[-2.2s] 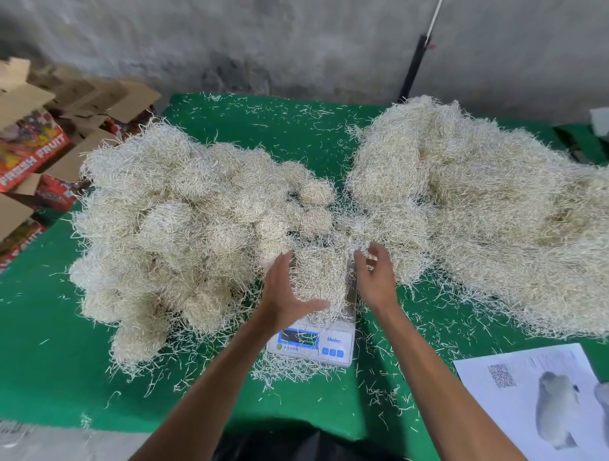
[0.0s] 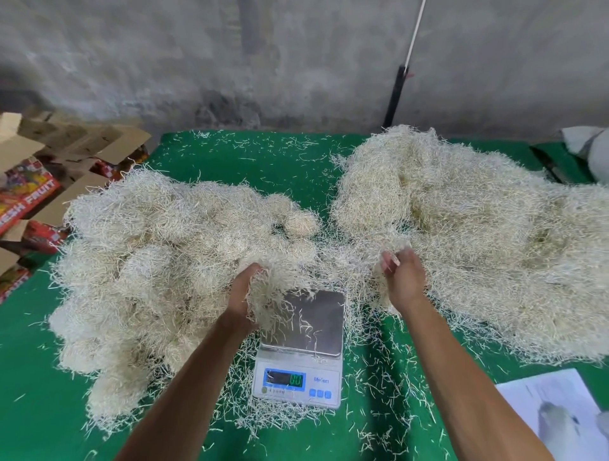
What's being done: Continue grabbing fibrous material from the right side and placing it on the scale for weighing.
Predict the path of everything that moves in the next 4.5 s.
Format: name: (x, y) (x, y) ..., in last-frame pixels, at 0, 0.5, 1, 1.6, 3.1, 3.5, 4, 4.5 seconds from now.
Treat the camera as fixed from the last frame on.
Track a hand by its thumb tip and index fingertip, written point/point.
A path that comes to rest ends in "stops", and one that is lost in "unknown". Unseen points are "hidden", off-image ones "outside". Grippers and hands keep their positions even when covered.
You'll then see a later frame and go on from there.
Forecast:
small clump of pale shredded fiber: hidden (281, 260) (282, 275) (306, 301) (291, 310) (291, 296) (257, 236) (254, 224)
right hand: (401, 256)/(404, 251) (316, 270)/(319, 284) (365, 273)/(378, 276) (304, 287)/(327, 276) (351, 320)/(347, 317) (294, 270)/(306, 272) (252, 238)/(254, 215) (243, 222)/(249, 203)

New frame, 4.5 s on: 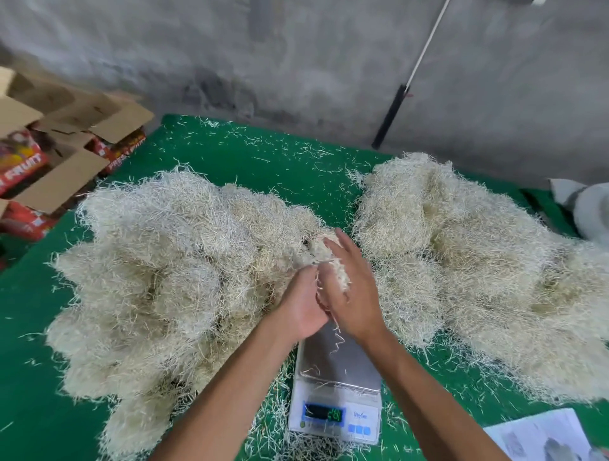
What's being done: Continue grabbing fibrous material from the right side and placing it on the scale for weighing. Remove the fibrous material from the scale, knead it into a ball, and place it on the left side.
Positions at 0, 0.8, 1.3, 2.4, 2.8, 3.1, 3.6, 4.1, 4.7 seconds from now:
small clump of pale shredded fiber: (328, 259) (339, 274) (298, 258) hidden hidden hidden hidden hidden hidden
clump of pale shredded fiber: (404, 299) (404, 299) (404, 299) (413, 266) (396, 309) (349, 326) (339, 288) (367, 297) (336, 340)
left hand: (327, 262)/(345, 271) (308, 279)/(340, 290) (358, 284)/(357, 281) (407, 266)/(415, 274) (405, 302)/(386, 309) (349, 344)/(343, 301) (339, 296)/(321, 280) (322, 290)/(320, 297) (315, 348)/(316, 354)
right hand: (328, 261)/(327, 236) (345, 259)/(343, 279) (388, 269)/(395, 252) (434, 292)/(430, 282) (412, 293)/(407, 295) (404, 298)/(385, 308) (402, 282)/(390, 284) (425, 292)/(409, 285) (377, 349)/(358, 331)

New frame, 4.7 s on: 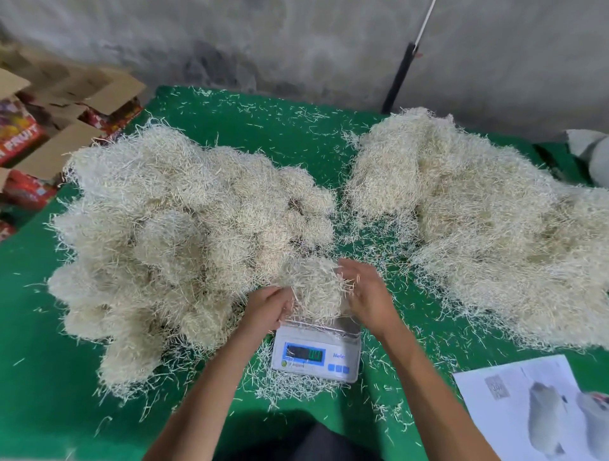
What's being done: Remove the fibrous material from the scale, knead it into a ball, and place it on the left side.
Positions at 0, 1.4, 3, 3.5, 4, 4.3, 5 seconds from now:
clump of pale shredded fiber: (315, 287) (328, 289) (285, 223) (319, 233) (278, 238) (288, 242) (320, 270)
left hand: (292, 292)/(294, 298) (321, 261)/(313, 262) (238, 240)/(244, 248) unknown
right hand: (354, 292)/(334, 276) (341, 281)/(356, 275) unknown

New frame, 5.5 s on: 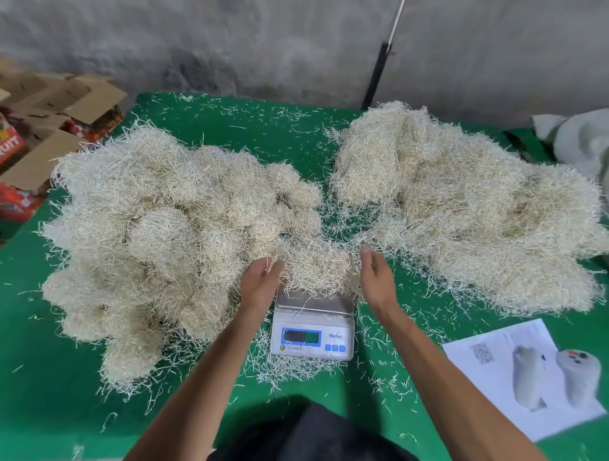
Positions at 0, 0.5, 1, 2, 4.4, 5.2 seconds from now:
clump of pale shredded fiber: (316, 267) (316, 267) (316, 267) (322, 275) (286, 249) (318, 265)
left hand: (284, 262)/(279, 264) (277, 257)/(273, 262) (303, 239)/(282, 230) (329, 246)/(345, 264) (276, 247)/(275, 246) (288, 259)/(287, 263)
right hand: (364, 245)/(365, 248) (365, 247)/(368, 251) (356, 252)/(360, 259) (324, 238)/(315, 231) (399, 186)/(390, 192) (322, 257)/(341, 259)

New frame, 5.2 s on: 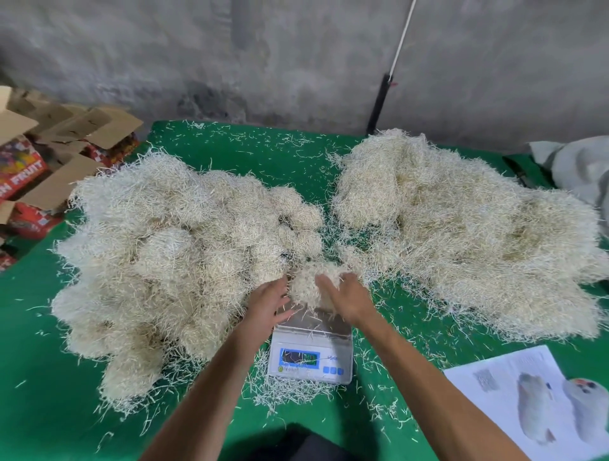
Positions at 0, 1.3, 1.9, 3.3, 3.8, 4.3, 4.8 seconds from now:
clump of pale shredded fiber: (316, 284) (317, 290) (314, 283) (331, 274) (320, 262) (329, 261) (310, 278)
left hand: (286, 279)/(286, 283) (282, 294)/(282, 294) (254, 331)/(241, 329) (185, 306)/(189, 288) (294, 293)/(298, 293) (179, 302)/(187, 307) (261, 298)/(258, 288)
right hand: (319, 276)/(339, 279) (349, 276)/(355, 280) (335, 255)/(346, 256) (338, 278)/(354, 264) (331, 263)/(350, 246) (339, 265)/(358, 248) (315, 276)/(324, 261)

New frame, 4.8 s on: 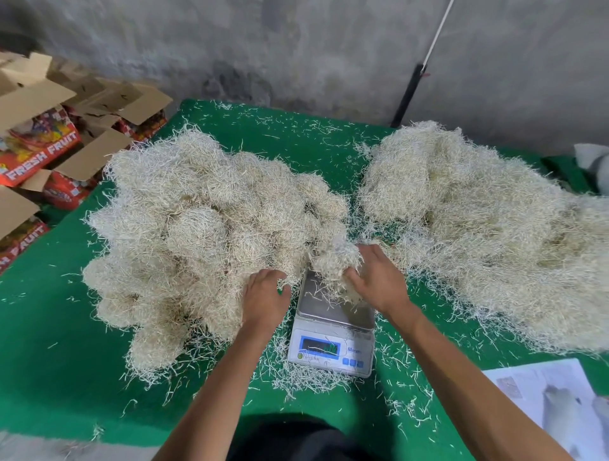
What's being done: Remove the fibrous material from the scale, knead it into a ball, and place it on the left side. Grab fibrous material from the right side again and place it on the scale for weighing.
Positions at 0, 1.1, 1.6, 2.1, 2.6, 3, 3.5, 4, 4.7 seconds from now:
clump of pale shredded fiber: (339, 269) (341, 282) (349, 281) (324, 246) (339, 200) (336, 219) (316, 223) (274, 173) hidden
left hand: (287, 284)/(284, 274) (316, 293)/(314, 260) (334, 258)/(329, 251) (317, 270)/(309, 270) (328, 191)/(345, 193) (326, 199)/(350, 211) (304, 212)/(323, 230) (266, 212)/(282, 215) (469, 214)/(466, 217)
right hand: (344, 267)/(354, 253) (367, 264)/(382, 256) (374, 258)/(368, 272) (327, 224)/(335, 224) (331, 184)/(329, 168) (339, 217)/(335, 198) (316, 225)/(318, 217) (277, 181)/(287, 162) (498, 225)/(510, 216)

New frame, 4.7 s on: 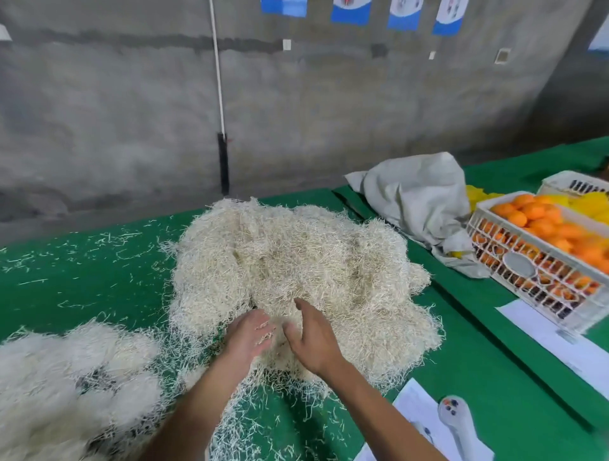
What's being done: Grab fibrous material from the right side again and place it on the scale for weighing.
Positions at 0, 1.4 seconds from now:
large bunch of pale shredded fiber: (281, 328) (244, 322)
left hand: (262, 312)/(265, 312) (222, 310)/(208, 308)
right hand: (286, 318)/(297, 296) (258, 316)/(256, 308)

